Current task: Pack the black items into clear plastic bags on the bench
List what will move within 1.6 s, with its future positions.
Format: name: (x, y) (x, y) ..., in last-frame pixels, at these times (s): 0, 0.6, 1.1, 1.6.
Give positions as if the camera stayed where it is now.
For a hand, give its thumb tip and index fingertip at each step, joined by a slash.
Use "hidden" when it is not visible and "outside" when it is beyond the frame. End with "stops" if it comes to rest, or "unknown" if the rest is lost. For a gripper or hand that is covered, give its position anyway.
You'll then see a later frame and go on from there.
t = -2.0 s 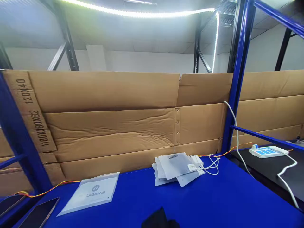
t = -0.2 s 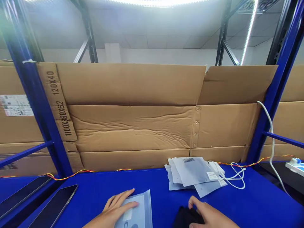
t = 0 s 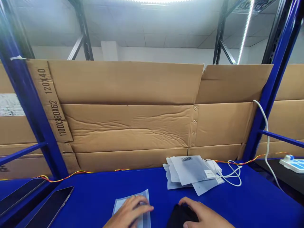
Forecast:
frosted ROCKBROS zip bag: (132, 212) (134, 218) (136, 223) outside
black folded fabric item: (182, 217) (165, 212) (162, 216) (163, 225)
right hand: outside/(179, 208) (173, 210)/(172, 196) (170, 225)/(169, 205) outside/(164, 221)

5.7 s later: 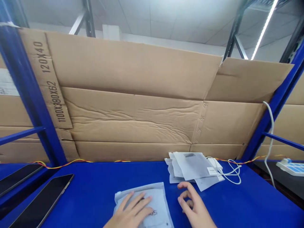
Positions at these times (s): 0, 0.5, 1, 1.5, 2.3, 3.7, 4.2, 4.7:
frosted zip bag with small print and label: (206, 181) (206, 181) (206, 181) (206, 181) (203, 179) (166, 216) (148, 209) (152, 210)
right hand: (178, 196)/(177, 189) (179, 212)/(172, 206) (173, 216)/(166, 201) (169, 217)/(164, 197) (185, 195)/(178, 187) (172, 226)/(171, 221) (175, 217)/(179, 223) (175, 215)/(176, 222)

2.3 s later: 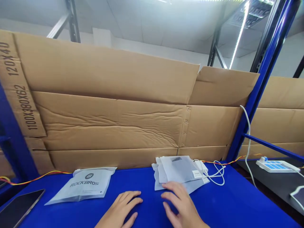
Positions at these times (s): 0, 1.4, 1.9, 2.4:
frosted zip bag with small print and label: (189, 184) outside (129, 223) (134, 223)
right hand: (169, 204)/(162, 195) outside outside (156, 227)/outside

